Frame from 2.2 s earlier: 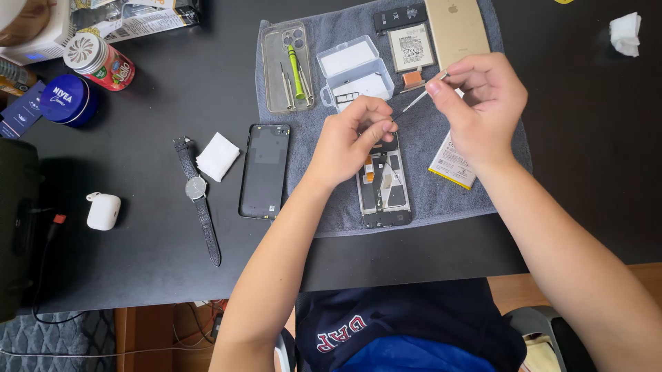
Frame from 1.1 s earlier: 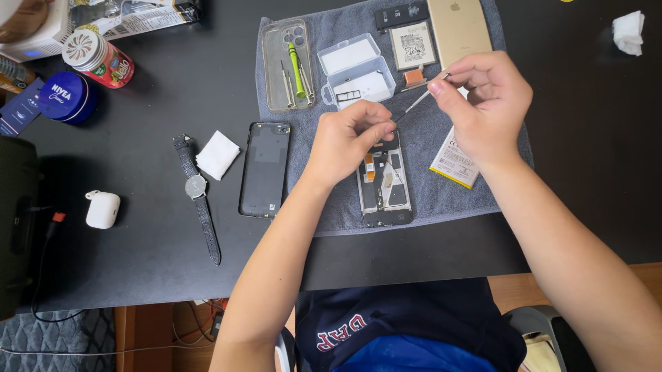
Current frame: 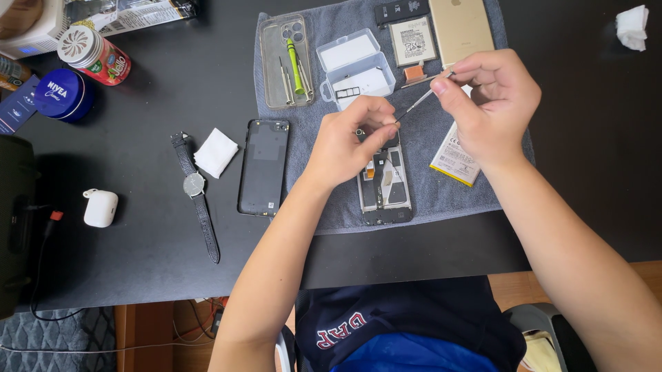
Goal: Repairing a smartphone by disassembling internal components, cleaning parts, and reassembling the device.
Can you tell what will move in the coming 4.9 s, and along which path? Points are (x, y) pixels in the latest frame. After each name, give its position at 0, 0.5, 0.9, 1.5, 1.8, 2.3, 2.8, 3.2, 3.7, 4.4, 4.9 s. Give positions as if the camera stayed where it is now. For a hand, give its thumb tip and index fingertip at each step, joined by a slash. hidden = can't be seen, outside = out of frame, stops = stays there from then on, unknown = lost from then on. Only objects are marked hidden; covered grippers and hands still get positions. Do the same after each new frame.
silver precision screwdriver: (427, 95) (425, 98) (412, 106) (400, 102) stops
left hand: (392, 130)/(390, 115) (392, 131)/(389, 113) (388, 129)/(388, 111) (390, 123)/(394, 107) (389, 124)/(392, 109) (393, 121)/(393, 117) (369, 125)/(380, 112) (372, 130)/(378, 126) (369, 129)/(376, 127) (361, 127)/(369, 128) (358, 125)/(368, 127)
right hand: (437, 76)/(458, 70) (433, 81)/(454, 74) (416, 93)/(426, 93) (406, 92)/(409, 94) (405, 92)/(410, 93) (405, 92)/(410, 94) (406, 88)/(413, 88) (406, 87)/(413, 82) (401, 96)/(405, 88) stops

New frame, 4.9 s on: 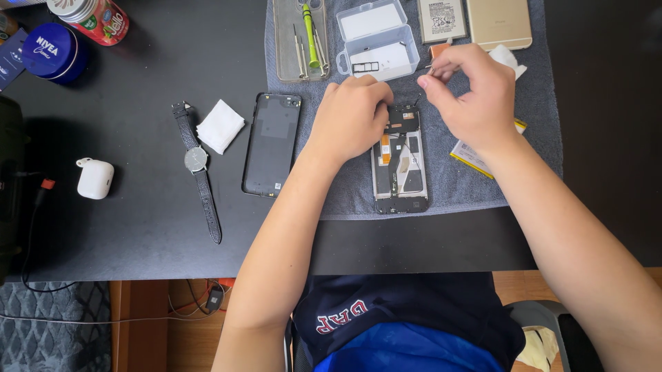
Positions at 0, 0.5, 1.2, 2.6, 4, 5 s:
silver precision screwdriver: (425, 81) (425, 80) (425, 80) (421, 79) (461, 62) (462, 63)
left hand: (376, 105)/(385, 108) (371, 100)/(381, 101) (369, 99)/(380, 101) (377, 110)/(392, 114) (362, 56)/(369, 60) (353, 52)/(359, 61)
right hand: (424, 75)/(436, 69) (426, 79)/(435, 66) (426, 77)/(441, 68) (427, 76)/(434, 65) (463, 61)/(477, 44) (466, 60)/(479, 44)

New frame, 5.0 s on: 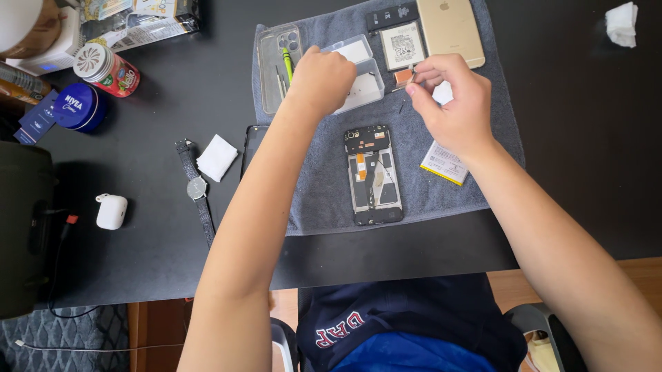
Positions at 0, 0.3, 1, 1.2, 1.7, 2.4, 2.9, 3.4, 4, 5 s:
silver precision screwdriver: (409, 88) (410, 85) (380, 110) (378, 115) (378, 115) (366, 123) (351, 128) (349, 130) (346, 134) (344, 134)
left hand: (328, 84)/(334, 91) (336, 84)/(337, 81) (344, 142)/(342, 135) (350, 142)/(346, 141) (353, 138)/(344, 138) (351, 144)/(347, 140) (344, 152)/(345, 146) (340, 152)/(342, 146) (322, 148)/(329, 144) (322, 147)/(332, 146)
right hand: (412, 85)/(418, 71) (414, 83)/(420, 72) (376, 113)/(386, 99) (379, 111)/(393, 96) (385, 108)/(402, 99) (371, 116)/(387, 104) (353, 123)/(357, 115) (353, 127)/(353, 119) (346, 130)/(347, 121) (347, 134)/(346, 124)

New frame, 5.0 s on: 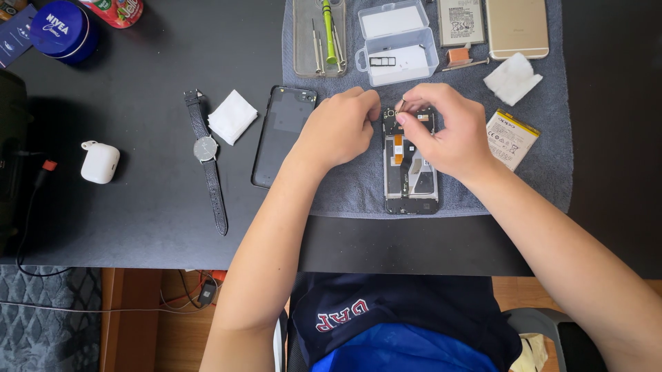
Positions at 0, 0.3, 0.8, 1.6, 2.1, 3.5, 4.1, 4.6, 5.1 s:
silver precision screwdriver: (398, 111) (399, 112) (399, 113) (399, 113) (399, 113) (473, 67) (500, 60) (497, 62) (495, 63)
left hand: (363, 122)/(373, 122) (363, 122)/(373, 121) (364, 121)/(373, 121) (363, 121)/(373, 121) (363, 122)/(373, 121) (365, 91)/(372, 87) (383, 44)/(379, 54) (395, 54)/(397, 60) (392, 53)/(395, 58)
right hand: (401, 110)/(405, 99) (402, 110)/(408, 97) (400, 112)/(404, 102) (402, 113)/(406, 102) (400, 112)/(405, 101) (478, 60)/(506, 45) (498, 57)/(528, 41) stops

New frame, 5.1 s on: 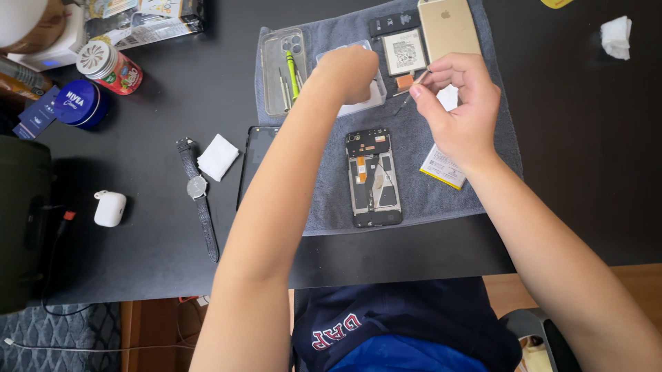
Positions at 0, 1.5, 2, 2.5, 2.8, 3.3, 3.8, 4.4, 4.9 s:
silver precision screwdriver: (415, 88) (406, 93) (401, 105) (400, 105) (400, 107) (390, 112) (388, 117) (391, 122) (385, 123)
left hand: (349, 85)/(352, 89) (344, 128)/(354, 129) (373, 136)/(372, 130) (375, 137)/(373, 130) (374, 140)/(374, 128) (371, 143)/(373, 130) (378, 147)/(384, 118) (379, 149)/(389, 124) (356, 130)/(368, 106)
right hand: (415, 85)/(432, 70) (410, 86)/(427, 74) (407, 92)/(428, 83) (403, 96)/(423, 84) (405, 93)/(422, 82) (393, 106)/(401, 95) (389, 116)/(395, 105) (393, 126)/(399, 116) (389, 126)/(389, 121)

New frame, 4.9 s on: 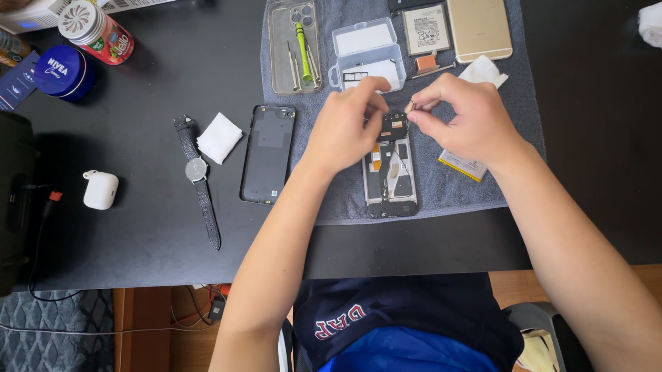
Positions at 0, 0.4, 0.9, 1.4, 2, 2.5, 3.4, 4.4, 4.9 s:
silver precision screwdriver: (410, 107) (409, 108) (410, 109) (411, 109) (410, 109) (410, 109) (432, 92) (440, 88) (441, 83)
left hand: (376, 114)/(391, 88) (359, 106)/(369, 96) (359, 110)/(368, 102) (360, 110)/(371, 104) (361, 113)/(372, 106) (361, 114)/(372, 107) (351, 66)/(351, 64) (362, 66)/(367, 77) (358, 68)/(367, 79)
right hand: (414, 112)/(415, 106) (413, 111)/(412, 105) (413, 111)/(414, 103) (415, 107)/(416, 102) (413, 109)/(416, 104) (411, 110)/(414, 103) (433, 86)/(451, 75) (439, 85)/(456, 74) (441, 80)/(458, 67)

